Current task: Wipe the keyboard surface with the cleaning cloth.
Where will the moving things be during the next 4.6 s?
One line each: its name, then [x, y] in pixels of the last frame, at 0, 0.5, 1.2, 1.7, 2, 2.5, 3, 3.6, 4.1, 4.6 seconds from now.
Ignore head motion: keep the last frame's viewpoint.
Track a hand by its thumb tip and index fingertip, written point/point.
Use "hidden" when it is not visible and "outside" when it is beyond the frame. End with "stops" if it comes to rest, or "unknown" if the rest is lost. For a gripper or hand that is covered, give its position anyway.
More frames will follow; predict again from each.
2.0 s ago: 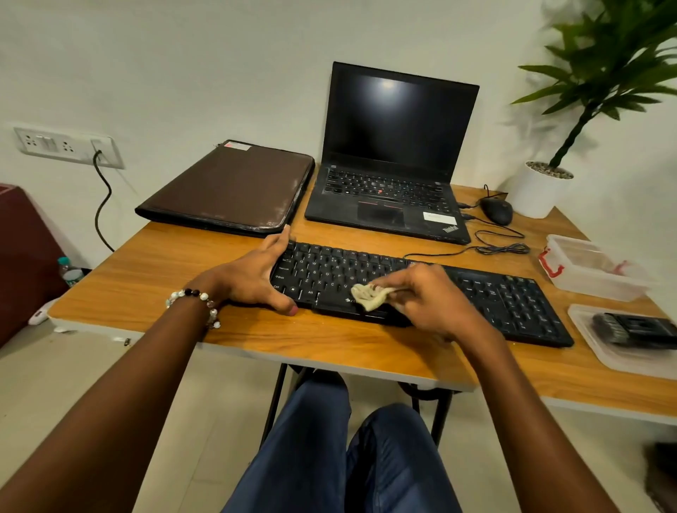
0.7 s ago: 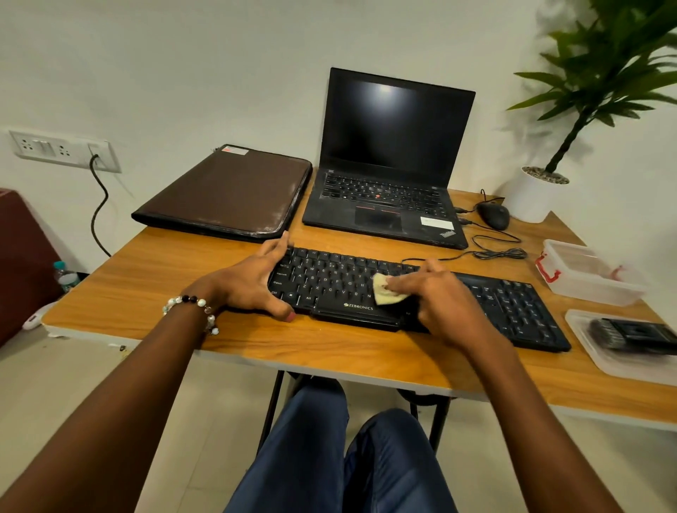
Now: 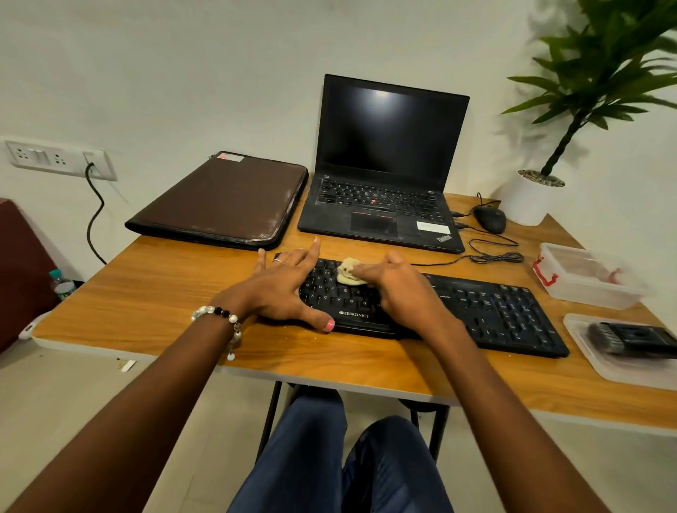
pale yellow cleaning cloth: [350, 273] [365, 262] [375, 278] [425, 295] [405, 295] [420, 264] [377, 325] [361, 304] [352, 296] [342, 330]
right hand: [376, 285]/[351, 262] [362, 280]/[362, 271] [382, 291]/[374, 285] [426, 300]/[426, 289] [411, 311]/[405, 298] [431, 268]/[420, 247] [402, 330]/[374, 316] [382, 315]/[359, 298] [361, 323]/[351, 283] [368, 339]/[345, 314]

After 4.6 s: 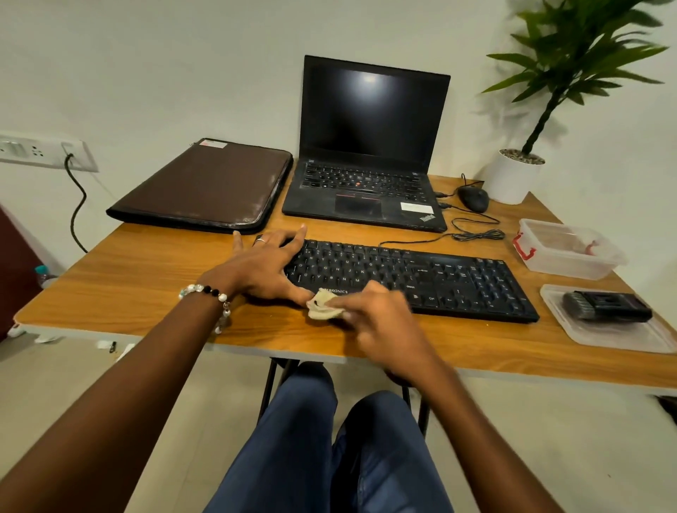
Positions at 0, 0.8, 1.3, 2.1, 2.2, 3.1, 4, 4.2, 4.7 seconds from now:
pale yellow cleaning cloth: [325, 306] [411, 284] [405, 274] [406, 272] [408, 262] [420, 254] [438, 255] [430, 268] [446, 260]
left hand: [314, 298]/[305, 226] [373, 307]/[368, 229] [373, 307]/[368, 232] [373, 308]/[367, 233] [372, 308]/[367, 233] [399, 313]/[386, 220] [400, 314]/[395, 228] stops
right hand: [350, 314]/[327, 290] [422, 293]/[417, 282] [410, 293]/[409, 265] [430, 284]/[408, 258] [427, 275]/[413, 246] [434, 264]/[424, 247] [452, 265]/[446, 250] [457, 284]/[436, 260] [458, 277]/[454, 267]

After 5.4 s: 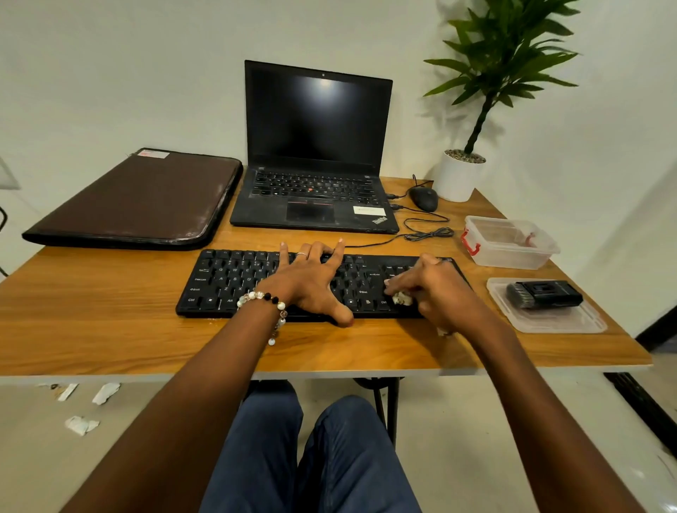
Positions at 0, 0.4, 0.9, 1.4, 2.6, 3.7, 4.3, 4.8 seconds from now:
pale yellow cleaning cloth: [400, 295] [411, 288] [402, 280] [396, 278] [440, 255] [449, 270] [431, 257] [449, 288]
left hand: [352, 318]/[344, 236] [353, 317]/[343, 235] [352, 318]/[344, 237] [352, 318]/[344, 238] [400, 322]/[387, 241] stops
right hand: [412, 294]/[390, 285] [423, 288]/[417, 273] [411, 293]/[407, 275] [409, 292]/[401, 273] [452, 265]/[445, 251] [463, 285]/[454, 272] [445, 262]/[435, 247] [460, 275]/[449, 264]

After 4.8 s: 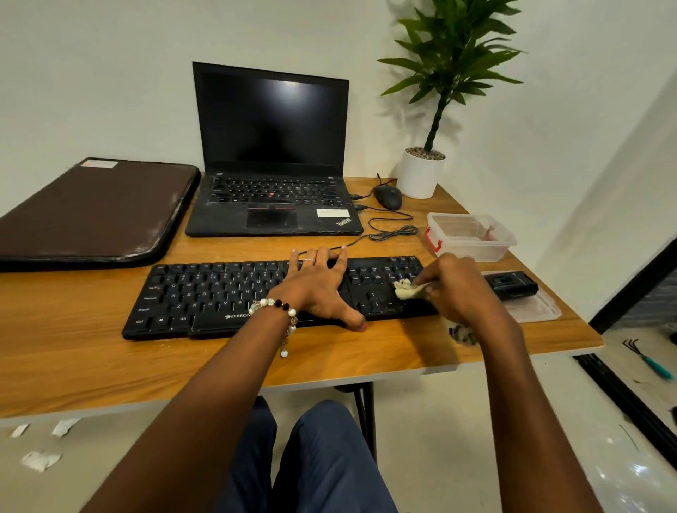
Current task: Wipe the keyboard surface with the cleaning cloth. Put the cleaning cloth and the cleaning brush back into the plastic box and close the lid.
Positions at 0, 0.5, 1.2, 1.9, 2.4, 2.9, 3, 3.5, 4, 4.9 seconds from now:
pale yellow cleaning cloth: [408, 289] [410, 268] [415, 253] [409, 292] [448, 276] [494, 272] [492, 275] [509, 275] stops
black external keyboard: [301, 295] [301, 295] [301, 295] [301, 295] [301, 295] [301, 295] [301, 295] [301, 295] [295, 293] [294, 258]
left hand: [366, 323]/[348, 243] [366, 323]/[347, 243] [368, 323]/[347, 243] [384, 311]/[366, 245] [423, 256]/[415, 256] [474, 259]/[456, 254] [474, 265]/[456, 262] [406, 249]/[408, 245] [296, 323]/[293, 285] [284, 283]/[284, 258]
right hand: [420, 274]/[409, 263] [426, 277]/[422, 260] [429, 266]/[420, 248] [407, 276]/[399, 258] [459, 283]/[454, 276] [514, 256]/[532, 252] [514, 262]/[530, 256] [458, 243]/[460, 235] [341, 320]/[343, 282] [330, 274]/[331, 252]

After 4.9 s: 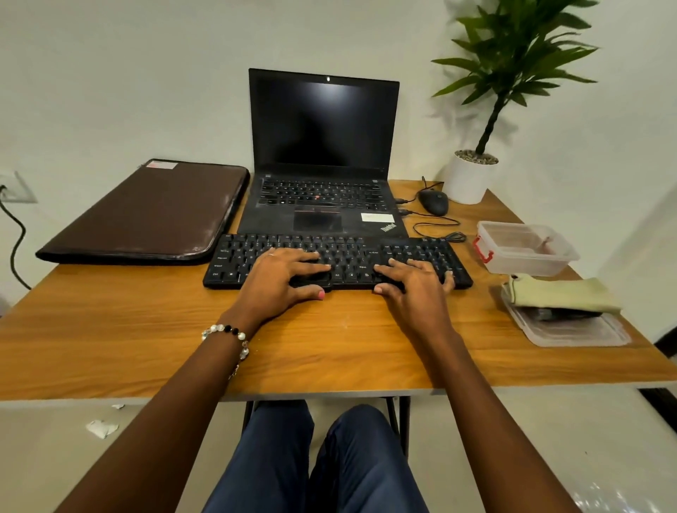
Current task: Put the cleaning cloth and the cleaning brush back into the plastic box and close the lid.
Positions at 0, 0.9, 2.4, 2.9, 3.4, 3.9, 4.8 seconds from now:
pale yellow cleaning cloth: [561, 294] [556, 294] [531, 249] stops
black external keyboard: [338, 262] [324, 265] stops
black cleaning brush: [561, 313] [561, 313] [561, 313] [558, 301] [581, 259] [560, 279] [520, 239]
left hand: [331, 290]/[331, 263] [516, 273]/[507, 288] [508, 241]/[483, 222] [490, 234]/[491, 230] [483, 236]/[487, 235] [473, 236]/[478, 233] [481, 229]/[487, 227]
right hand: [375, 282]/[377, 260] [601, 273]/[615, 281] [542, 243]/[548, 240] [562, 328]/[537, 294] [583, 221]/[544, 242] [549, 263]/[529, 265] [515, 256]/[502, 237]

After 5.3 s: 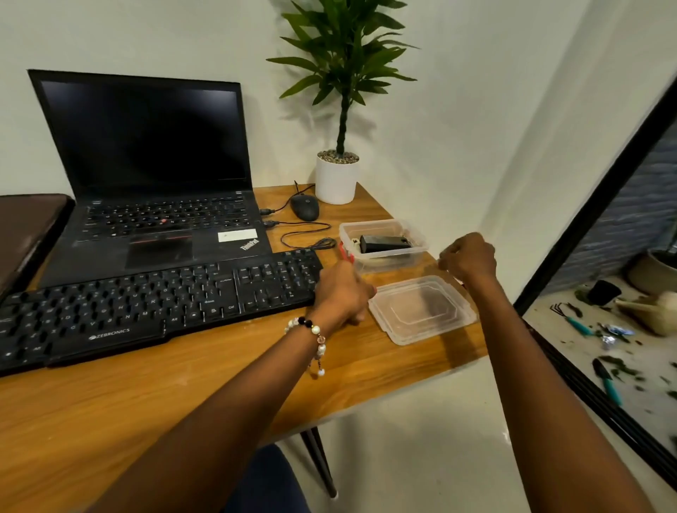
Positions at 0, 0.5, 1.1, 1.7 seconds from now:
clear plastic lid: [421, 309] [416, 259] [385, 224] [384, 236]
left hand: [376, 285]/[370, 295] [382, 250]/[374, 246] [351, 227]/[348, 212] [360, 238]/[342, 226]
right hand: [441, 262]/[446, 259] [453, 239]/[455, 237] [421, 228]/[428, 211] [421, 242]/[420, 229]

